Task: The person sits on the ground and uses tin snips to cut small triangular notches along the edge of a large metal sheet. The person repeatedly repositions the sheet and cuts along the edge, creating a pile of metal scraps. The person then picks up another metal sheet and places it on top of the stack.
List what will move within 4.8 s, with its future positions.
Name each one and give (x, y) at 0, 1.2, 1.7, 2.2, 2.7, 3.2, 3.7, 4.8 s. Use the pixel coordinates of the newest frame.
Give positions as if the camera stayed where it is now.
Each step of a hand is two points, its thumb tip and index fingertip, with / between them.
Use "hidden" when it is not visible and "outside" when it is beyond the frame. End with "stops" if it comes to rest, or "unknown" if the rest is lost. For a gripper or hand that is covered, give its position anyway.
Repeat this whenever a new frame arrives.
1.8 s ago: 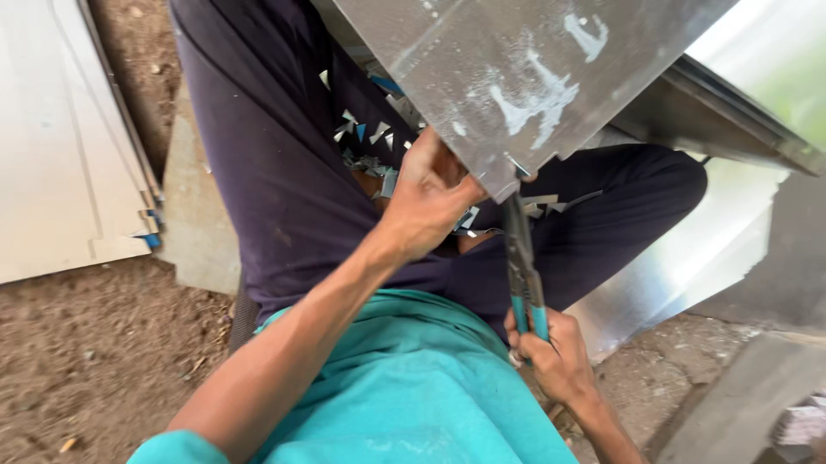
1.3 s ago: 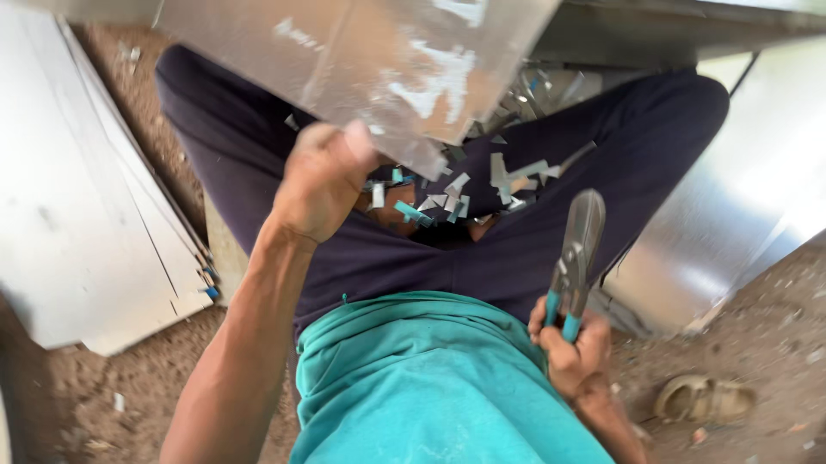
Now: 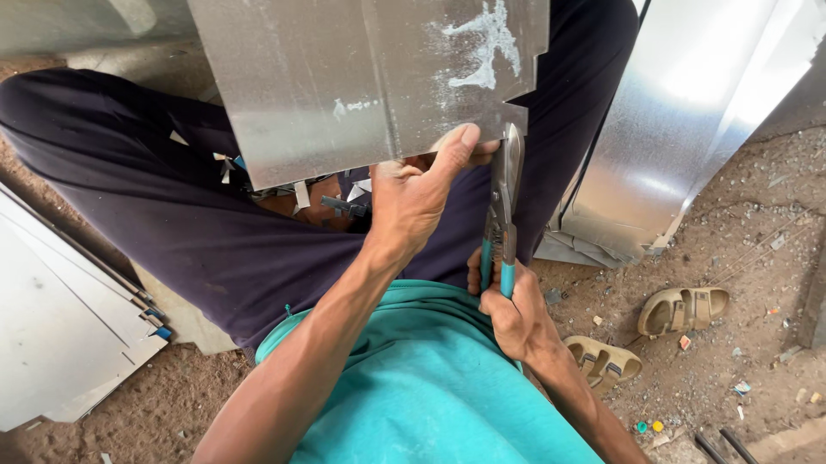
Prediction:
tin snips with teal handles: (502, 217) (397, 261) (468, 269) (456, 238) (460, 230) (432, 256) (433, 269) (489, 242)
metal sheet with white paint marks: (374, 77) (428, 79) (414, 25) (776, 108) (669, 130) stops
shiny metal sheet with a small pale spot: hidden hidden outside outside outside outside outside (315, 89)
left hand: (469, 136)/(479, 126) (299, 236)/(258, 230) (377, 188)/(348, 85) (705, 292)/(694, 221) outside (32, 81)/(6, 81) (274, 239)/(273, 207) (378, 163)/(389, 177)
right hand: (491, 300)/(476, 271) (439, 321)/(425, 304) (486, 321)/(481, 319) (479, 303)/(469, 302) (486, 297)/(472, 297) (473, 309)/(469, 307) (461, 355)/(436, 324) (495, 323)/(478, 291)

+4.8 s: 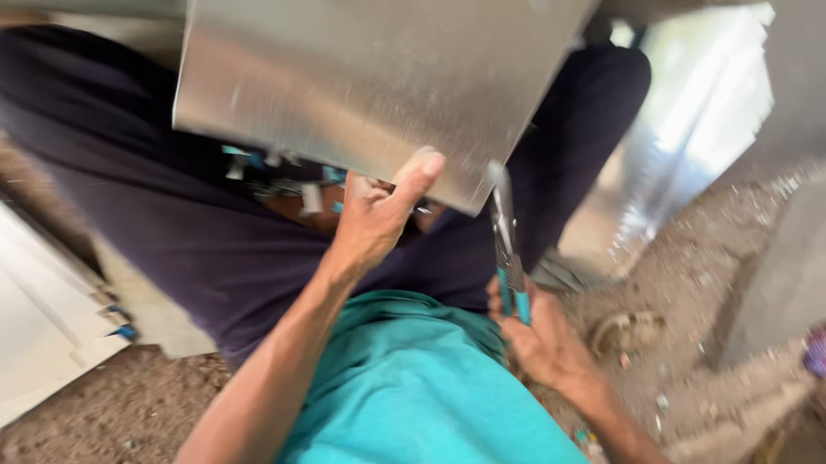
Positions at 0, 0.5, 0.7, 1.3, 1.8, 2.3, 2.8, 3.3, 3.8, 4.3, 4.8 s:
tin snips with teal handles: (507, 251) (546, 244) (536, 245) (524, 254) (560, 260) (537, 231) (523, 254) (436, 251) (456, 240) (532, 284) (479, 287)
shiny metal sheet with a small pale spot: (381, 84) (406, 108) (397, 111) (341, 88) (384, 76) (447, 88) (432, 102) (350, 106) (359, 100) (418, 98) (408, 136)
left hand: (434, 160)/(436, 176) (521, 176)/(518, 167) (518, 178)/(517, 168) (516, 163)/(507, 160) (482, 165)/(476, 159) (557, 158)/(546, 146) (510, 163)/(504, 155) (330, 244)/(294, 185) (343, 252)/(327, 198) (448, 232)/(435, 228) (237, 168)/(228, 153)
right hand: (508, 327)/(491, 297) (519, 325)/(504, 272) (521, 325)/(502, 289) (532, 310)/(530, 304) (530, 329)/(515, 311) (504, 303)/(493, 281) (505, 332)/(489, 311) (485, 329)/(445, 282) (503, 298)/(506, 296) (552, 354)/(534, 329) (514, 348)/(491, 323)

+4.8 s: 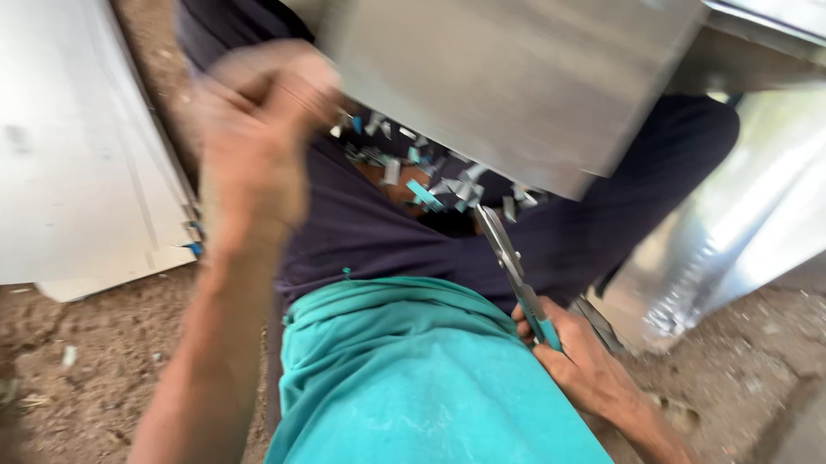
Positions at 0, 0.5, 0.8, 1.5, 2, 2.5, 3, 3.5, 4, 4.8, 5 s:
tin snips with teal handles: (516, 277) (462, 230) (473, 233) (511, 259) (524, 230) (522, 202) (541, 250) (541, 269) (541, 245) (578, 259) (587, 258)
shiny metal sheet with a small pale spot: (516, 77) (583, 86) (605, 68) outside (608, 1) (557, 37) outside (616, 57) (670, 104) (604, 61) (538, 38)
left hand: (343, 68)/(338, 53) (415, 158)/(390, 154) (421, 146)/(395, 140) (484, 88)/(482, 94) (396, 145)/(396, 129) (396, 173)/(350, 174) outside (533, 129)/(528, 150) (549, 149)/(532, 166) (579, 83)/(566, 128) (636, 143)/(631, 140)
right hand: (538, 345)/(518, 317) (482, 314)/(462, 282) (496, 296)/(489, 294) (510, 329)/(501, 325) (551, 311)/(523, 270) (580, 261)/(579, 253) (573, 316)/(575, 315) (545, 333)/(531, 319) (516, 322)/(499, 294) (546, 324)/(531, 295) (542, 320)/(529, 290)

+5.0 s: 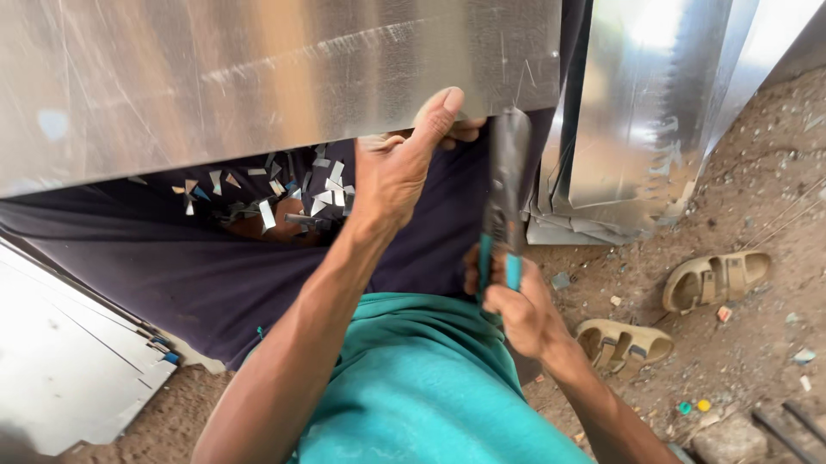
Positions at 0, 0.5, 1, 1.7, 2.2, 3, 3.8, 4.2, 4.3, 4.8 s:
tin snips with teal handles: (503, 213) (500, 192) (475, 256) (414, 232) (408, 227) (472, 244) (472, 183) (469, 159) (472, 157) (459, 205)
shiny metal sheet with a small pale spot: (284, 71) (307, 75) (312, 107) (287, 109) (306, 104) (246, 80) (237, 42) (234, 50) (233, 55) (189, 23)
left hand: (444, 102)/(450, 95) (473, 104)/(474, 94) (276, 191)/(271, 186) (301, 237)/(263, 241) (322, 243)/(293, 240) (286, 236)/(273, 184) (441, 105)/(436, 96) (439, 111)/(435, 105) (443, 111)/(438, 107) (395, 111)/(381, 106)
right hand: (488, 297)/(469, 271) (489, 273)/(478, 271) (514, 326)/(480, 298) (472, 294)/(435, 270) (466, 289)/(445, 276) (498, 300)/(495, 296) (463, 272)/(434, 229) (456, 248)/(435, 224) (456, 244)/(438, 229) (453, 289)/(429, 247)

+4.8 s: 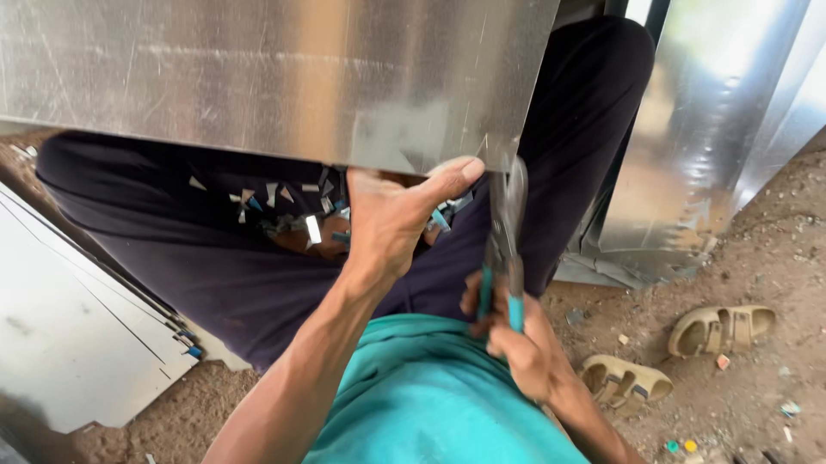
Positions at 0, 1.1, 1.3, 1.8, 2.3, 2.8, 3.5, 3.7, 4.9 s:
tin snips with teal handles: (505, 251) (515, 274) (506, 264) (503, 258) (479, 259) (468, 267) (483, 275) (475, 282) (483, 264)
shiny metal sheet with a small pale spot: (284, 75) (390, 82) (413, 67) (405, 68) (401, 71) (401, 74) outside outside (718, 96)
left hand: (466, 169)/(449, 160) (359, 215)/(357, 203) (366, 236)/(359, 217) (374, 283)/(358, 247) (364, 305)/(328, 253) (353, 282)/(316, 261) (416, 226)/(427, 187) (301, 273)/(337, 208) outside/(716, 446)
right hand: (494, 336)/(469, 288) (547, 345)/(522, 318) (557, 334)/(530, 304) (565, 327)/(534, 290) (539, 329)/(510, 294) (517, 329)/(505, 309) (533, 318)/(526, 317) (515, 340)/(513, 334) (522, 328)/(521, 329)

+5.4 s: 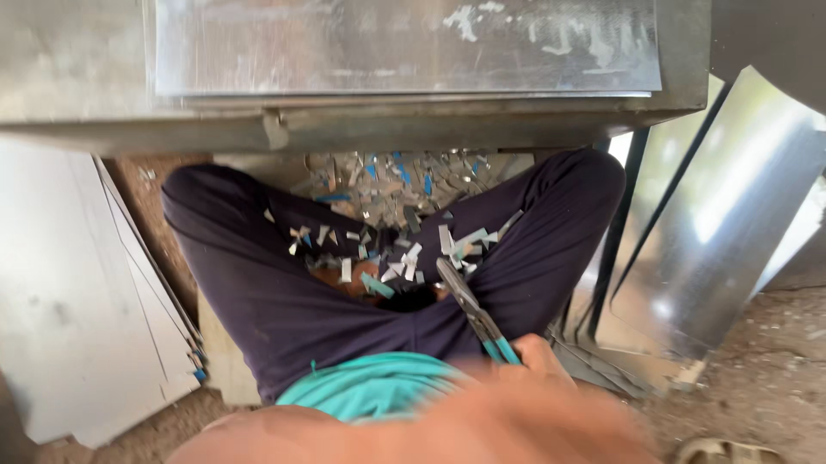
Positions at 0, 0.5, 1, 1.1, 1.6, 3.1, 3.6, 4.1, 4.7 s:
tin snips with teal handles: (475, 313) (472, 308) (466, 296) (450, 296) (431, 271) (468, 274) (479, 267) (520, 275) (504, 283)
metal sheet with white scribbles and smears: (407, 45) (434, 21) (497, 64) (492, 68) (502, 97) (519, 140) (508, 149) (369, 148) (359, 146)
left hand: (524, 389)/(534, 389) (185, 83)/(170, 79) (296, 208)/(290, 191) (307, 234)/(307, 220) (299, 271)/(275, 273) (369, 222)/(378, 208) (347, 122)/(351, 166) (511, 188)/(517, 188) (481, 177)/(485, 175)
right hand: (506, 376)/(500, 383) (501, 365)/(499, 372) (489, 346)/(480, 343) (487, 348)/(465, 328) (481, 315)/(460, 301) (492, 332)/(483, 319) (510, 312)/(513, 315) (501, 347)/(488, 320) (488, 350)/(473, 329)

